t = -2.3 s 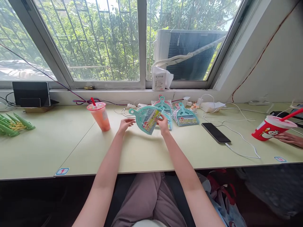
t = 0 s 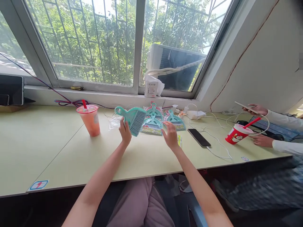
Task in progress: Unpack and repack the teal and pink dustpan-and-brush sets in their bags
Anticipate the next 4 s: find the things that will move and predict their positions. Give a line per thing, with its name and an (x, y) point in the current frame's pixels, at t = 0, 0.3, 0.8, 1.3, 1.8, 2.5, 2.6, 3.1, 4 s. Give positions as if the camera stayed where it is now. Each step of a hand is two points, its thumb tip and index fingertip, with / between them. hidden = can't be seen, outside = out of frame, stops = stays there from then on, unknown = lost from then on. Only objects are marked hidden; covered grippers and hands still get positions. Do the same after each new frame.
teal dustpan: (133, 120) (137, 124) (135, 128) (128, 141) (128, 140) (131, 138) (137, 140) (139, 142) (141, 140)
small teal brush: (135, 120) (139, 126) (167, 138) (180, 149) (181, 147) (142, 140) (139, 140) (140, 141) (142, 140)
left hand: (126, 121)/(126, 117) (135, 126)/(134, 120) (129, 120)/(131, 120) (129, 134)/(126, 134) (129, 133)/(126, 132) (138, 129)/(139, 131) (140, 131)/(141, 132) (141, 132)/(140, 131) (143, 133)/(143, 131)
right hand: (162, 129)/(162, 123) (137, 122)/(137, 120) (162, 126)/(164, 129) (181, 142)/(183, 142) (184, 141)/(184, 141) (147, 132)/(146, 130) (144, 132)/(142, 130) (140, 129)/(142, 121) (143, 128)/(144, 126)

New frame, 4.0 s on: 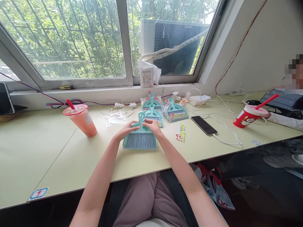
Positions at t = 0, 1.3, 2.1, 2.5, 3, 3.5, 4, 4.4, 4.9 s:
teal dustpan: (140, 136) (137, 121) (138, 121) (137, 118) (139, 119) (141, 119) (142, 120) (140, 122) (141, 126)
small teal brush: (141, 136) (139, 122) (139, 120) (138, 117) (141, 118) (142, 118) (143, 120) (141, 121) (142, 125)
colorful label card: (181, 133) (172, 164) (141, 128) (142, 124) (145, 125) (147, 124) (147, 125) (145, 126) (145, 129)
left hand: (140, 129)/(140, 126) (134, 125)/(133, 114) (137, 126)/(136, 116) (136, 124)/(134, 113) (139, 125)/(138, 115) (137, 121)/(138, 118) (124, 123)/(122, 123) (128, 127)/(126, 126) (119, 122)/(120, 123)
right hand: (140, 123)/(142, 121) (177, 151)/(168, 151) (148, 129)/(142, 123) (149, 123)/(151, 118) (145, 123)/(148, 124) (147, 123)/(149, 123) (148, 125)/(149, 124) (147, 126)/(148, 125) (147, 128)/(148, 126)

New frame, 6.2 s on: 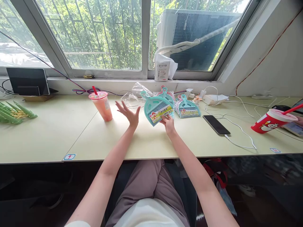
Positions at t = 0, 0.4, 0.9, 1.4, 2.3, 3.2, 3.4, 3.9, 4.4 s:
clear plastic bag: (138, 95) (138, 93) (144, 95) (154, 104) (156, 106) (156, 109) (159, 108) (159, 109) (156, 110)
left hand: (139, 105)/(125, 99) (135, 103)/(136, 97) (137, 105)/(142, 101) (150, 115)/(153, 111) (154, 118)/(156, 113) (154, 119)/(155, 114) (158, 124)/(162, 120) (155, 118)/(158, 115) (151, 119)/(153, 117)
right hand: (161, 115)/(162, 114) (159, 115)/(161, 114) (158, 116)/(159, 115) (160, 115)/(161, 114) (162, 116)/(164, 114) (162, 115)/(164, 111) (163, 116)/(166, 111) (164, 115)/(167, 111) (169, 111)/(166, 111)

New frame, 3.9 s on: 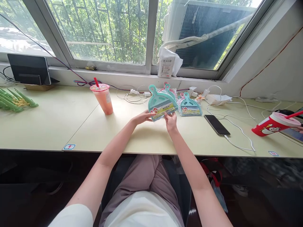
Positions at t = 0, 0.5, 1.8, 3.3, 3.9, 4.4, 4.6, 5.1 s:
teal dustpan: (160, 104) (158, 105) (155, 108) (161, 104) (160, 105) (160, 104) (160, 105) (175, 110)
small teal brush: (161, 104) (158, 105) (156, 108) (162, 104) (160, 106) (160, 105) (160, 105) (175, 111)
colorful label card: (163, 110) (159, 110) (156, 113) (160, 110) (159, 112) (159, 112) (159, 111) (175, 117)
clear plastic bag: (160, 105) (158, 105) (155, 109) (161, 105) (160, 106) (160, 105) (160, 105) (175, 111)
left hand: (155, 114)/(158, 111) (152, 115)/(154, 113) (149, 117)/(151, 114) (150, 106)/(149, 107) (155, 112)/(150, 110) (152, 107)/(151, 110) (152, 107)/(150, 110) (153, 106)/(156, 115)
right hand: (164, 112)/(169, 107) (170, 107)/(167, 107) (164, 113)/(169, 106) (167, 112)/(172, 111) (168, 112)/(172, 109) (167, 111)/(171, 107) (168, 110)/(169, 109) (185, 114)/(187, 113)

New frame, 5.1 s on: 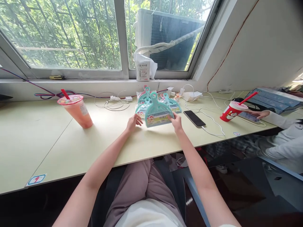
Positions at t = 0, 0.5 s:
teal dustpan: (158, 112) (173, 106)
small teal brush: (158, 113) (173, 107)
colorful label card: (159, 119) (175, 112)
clear plastic bag: (158, 113) (173, 107)
right hand: (167, 115)/(168, 113) (180, 109)/(181, 108)

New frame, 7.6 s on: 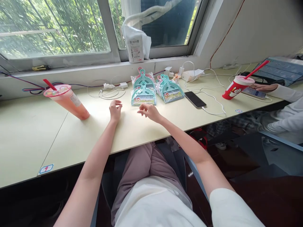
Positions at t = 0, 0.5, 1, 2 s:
bagged teal dustpan set: (143, 95) (143, 95) (139, 99) (128, 100)
right hand: (134, 111)/(140, 112) (158, 98)/(157, 95) (151, 102)/(152, 100) (137, 110)/(137, 112)

